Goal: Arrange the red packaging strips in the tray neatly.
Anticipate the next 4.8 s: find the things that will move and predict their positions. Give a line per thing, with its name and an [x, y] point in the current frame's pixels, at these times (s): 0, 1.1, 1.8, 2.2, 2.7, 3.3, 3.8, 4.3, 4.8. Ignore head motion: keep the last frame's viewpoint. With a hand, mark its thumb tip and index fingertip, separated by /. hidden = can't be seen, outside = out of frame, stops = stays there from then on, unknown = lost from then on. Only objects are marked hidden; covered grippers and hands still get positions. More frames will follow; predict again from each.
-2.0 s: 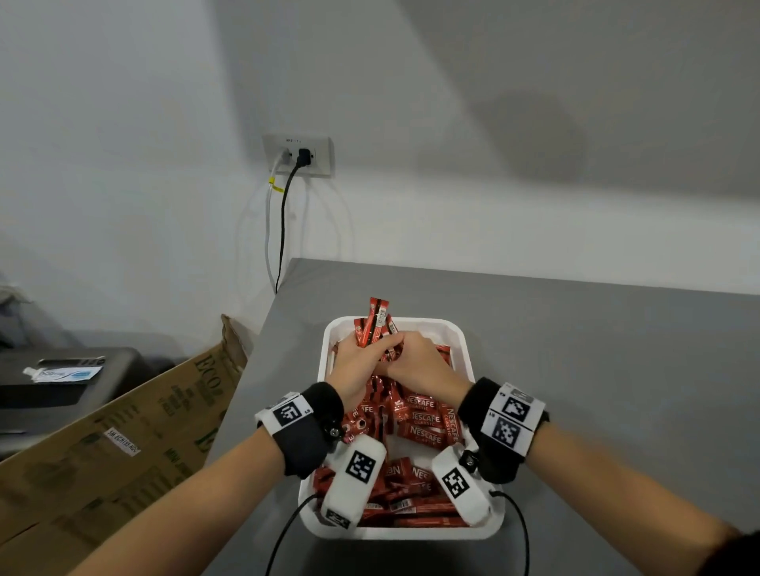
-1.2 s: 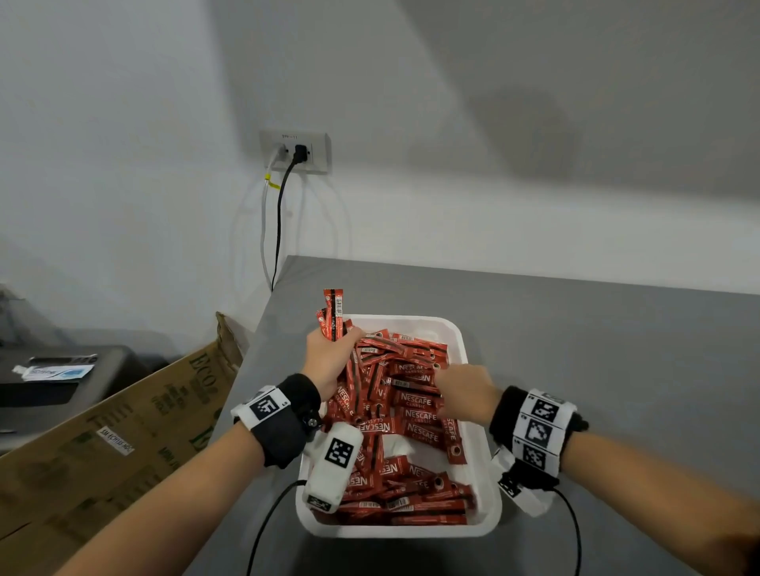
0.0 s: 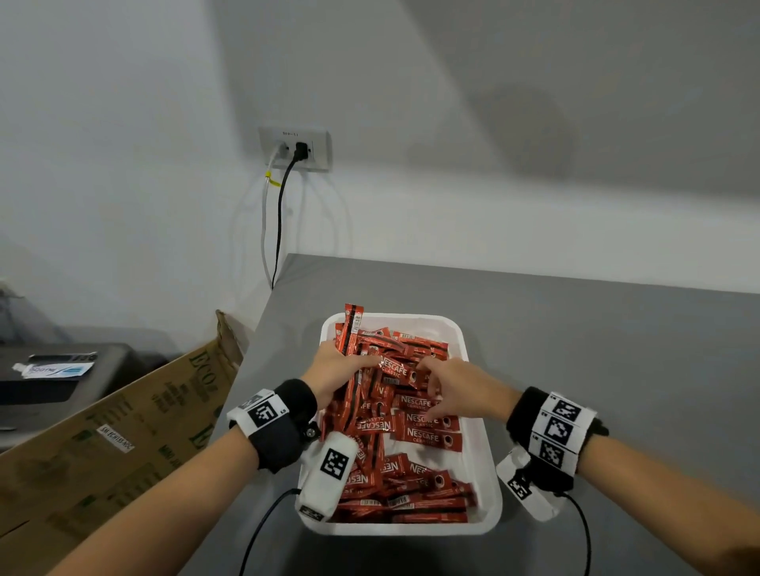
bunch of red Nescafe sachets: [349, 361] [328, 342] [307, 335] [314, 332] [360, 349] [339, 348] stops
single red Nescafe sachet: [399, 368] [372, 342] [347, 333] [401, 320] [408, 334] [407, 412] [409, 416] [412, 417] [409, 428]
left hand: [380, 359]/[381, 348] [355, 333]/[353, 336] [325, 317]/[330, 323] [322, 312]/[326, 313] [394, 345]/[390, 347] [365, 336]/[363, 338] stops
right hand: [420, 416]/[419, 378] [393, 381]/[398, 372] [373, 373]/[362, 360] [402, 313]/[400, 302] [414, 319]/[425, 303] [430, 429]/[421, 426] [428, 419]/[423, 422] [426, 439]/[436, 420] [420, 445]/[420, 430]

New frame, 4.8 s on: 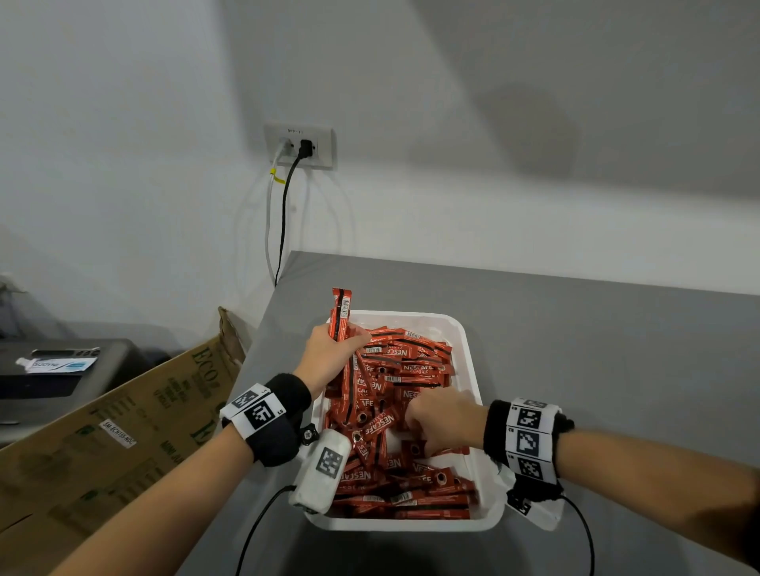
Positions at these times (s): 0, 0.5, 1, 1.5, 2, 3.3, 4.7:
bunch of red Nescafe sachets: [341, 347] [350, 354] [369, 391] [361, 367] [358, 365] [316, 341] [321, 338]
single red Nescafe sachet: [412, 425] [425, 410] [421, 407] hidden hidden hidden hidden
left hand: [369, 334]/[368, 336] [381, 347]/[378, 352] [407, 404]/[404, 402] [390, 372]/[390, 368] [382, 365]/[383, 366] [338, 332]/[333, 340] [345, 330]/[341, 339]
right hand: [423, 443]/[423, 428] [422, 405]/[415, 391] [430, 405]/[427, 398] [442, 429]/[438, 417] [443, 415]/[440, 409] [359, 376]/[363, 366] [338, 384]/[348, 389]

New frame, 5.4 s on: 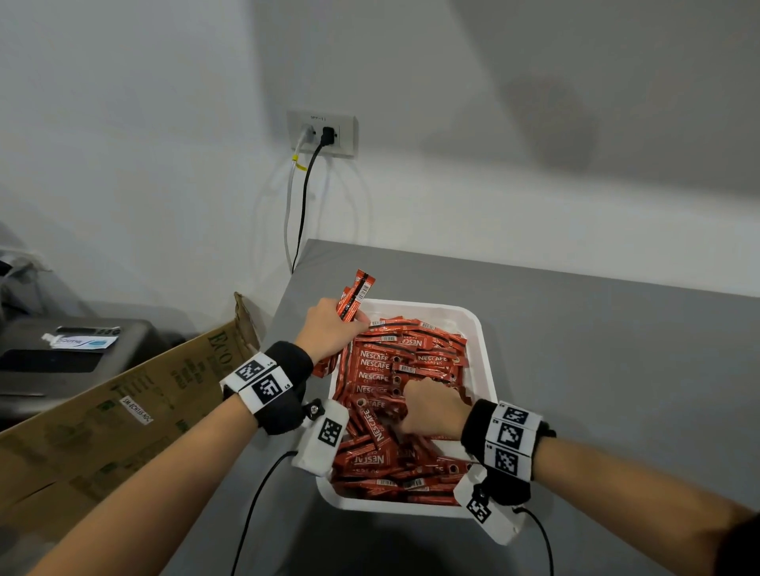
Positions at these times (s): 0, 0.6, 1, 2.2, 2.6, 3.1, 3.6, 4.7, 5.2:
bunch of red Nescafe sachets: [341, 323] [334, 322] [336, 323] [329, 321] [325, 322] [329, 322] [331, 319] [323, 330] [357, 402]
small bunch of red Nescafe sachets: [392, 416] [363, 419] [362, 418] [358, 429] [381, 407] [378, 412] [363, 417] [437, 333] [459, 352]
left hand: [368, 317]/[361, 322] [358, 314]/[351, 321] [361, 315]/[354, 323] [354, 311]/[346, 320] [349, 314]/[344, 323] [352, 312]/[344, 319] [353, 308]/[348, 317] [365, 321]/[361, 320] [372, 397]/[372, 389]
right hand: [393, 422]/[411, 409] [348, 428]/[378, 422] [355, 426]/[371, 412] [355, 442]/[373, 423] [358, 407]/[366, 412] [356, 414]/[364, 423] [333, 425]/[350, 425] [400, 338]/[403, 344] [432, 358]/[439, 357]

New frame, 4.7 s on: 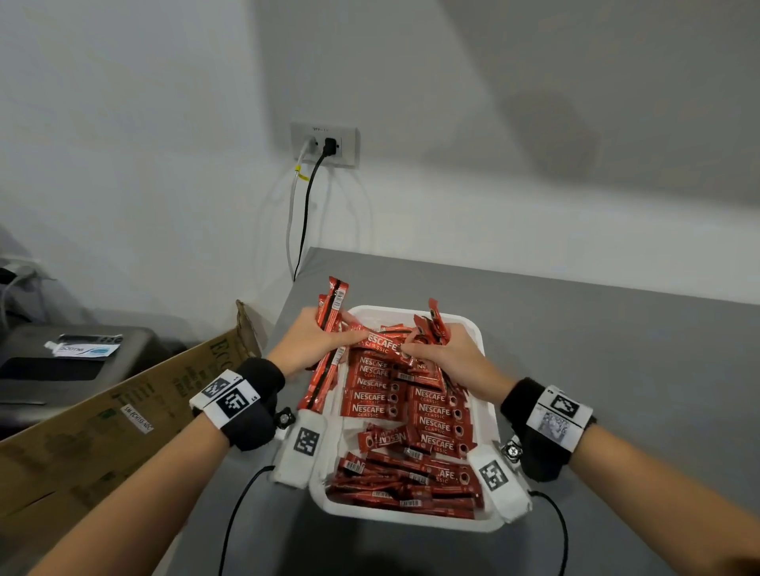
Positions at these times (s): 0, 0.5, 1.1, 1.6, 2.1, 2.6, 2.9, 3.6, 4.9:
bunch of red Nescafe sachets: [325, 338] [358, 410] [383, 447] [389, 451] [399, 454] [357, 341] [354, 348] [356, 352] [363, 340]
small bunch of red Nescafe sachets: [438, 341] [460, 360] [477, 356] [478, 378] [480, 377] [419, 385] [402, 402] [403, 398] [467, 346]
left hand: [367, 329]/[363, 328] [374, 405]/[374, 397] [389, 456]/[393, 411] [388, 452]/[412, 426] [404, 459]/[433, 448] [375, 362]/[371, 345] [377, 367]/[373, 344] [375, 373]/[373, 349] [397, 349]/[389, 334]
right hand: [402, 346]/[404, 352] [434, 366]/[441, 365] [451, 359]/[457, 363] [454, 382]/[463, 387] [455, 380]/[464, 385] [405, 402]/[412, 404] [387, 417]/[396, 405] [395, 409]/[404, 404] [436, 326]/[437, 337]

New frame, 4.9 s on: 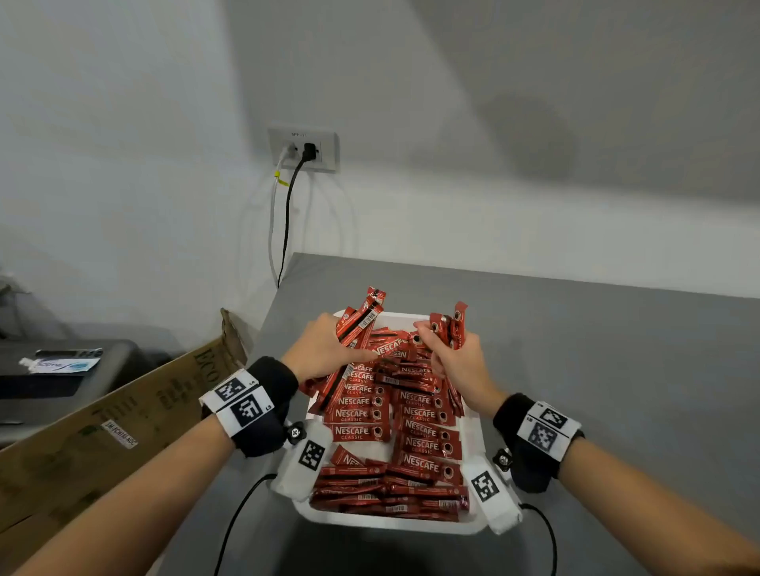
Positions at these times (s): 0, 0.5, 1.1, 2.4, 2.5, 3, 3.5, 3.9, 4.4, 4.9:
bunch of red Nescafe sachets: [346, 344] [336, 375] [321, 365] [329, 361] [333, 360] stops
small bunch of red Nescafe sachets: [449, 347] [413, 373] [390, 399] [391, 403] [397, 419] [398, 430] [405, 416] [363, 423] [349, 414] [349, 413]
left hand: [380, 353]/[372, 337] [368, 387]/[369, 373] [346, 381]/[340, 374] [356, 370]/[352, 357] [358, 370]/[353, 357] stops
right hand: [418, 328]/[419, 339] [392, 391]/[394, 385] [370, 417]/[375, 415] [386, 425]/[390, 405] [412, 445]/[407, 413] [409, 462]/[409, 422] [429, 431]/[427, 420] [363, 438]/[372, 415] [354, 426]/[360, 406] [354, 424]/[359, 399]

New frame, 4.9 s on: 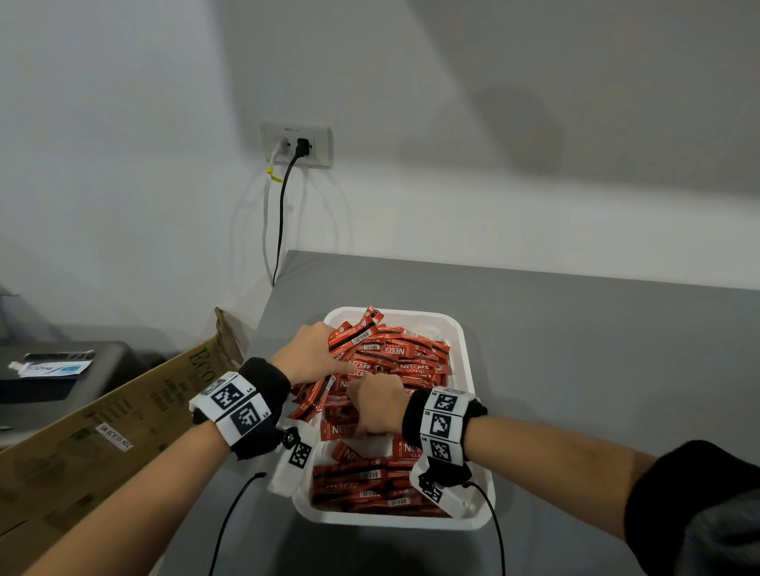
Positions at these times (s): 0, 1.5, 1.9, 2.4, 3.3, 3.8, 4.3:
bunch of red Nescafe sachets: [334, 356] [322, 346] [320, 347] [323, 345] [328, 342] [324, 344] [322, 338]
small bunch of red Nescafe sachets: [348, 411] [335, 417] [351, 385] [351, 414] [343, 409] [355, 376] [361, 395]
left hand: [360, 367]/[355, 351] [347, 346]/[337, 344] [347, 348]/[337, 342] [351, 347]/[339, 340] [352, 344]/[343, 336] [351, 346]/[341, 339] [346, 339]/[334, 336]
right hand: [354, 422]/[358, 397] [330, 433]/[344, 411] [335, 410]/[354, 394] [353, 439]/[357, 410] [344, 428]/[359, 408] [349, 390]/[359, 381] [360, 409]/[361, 398]

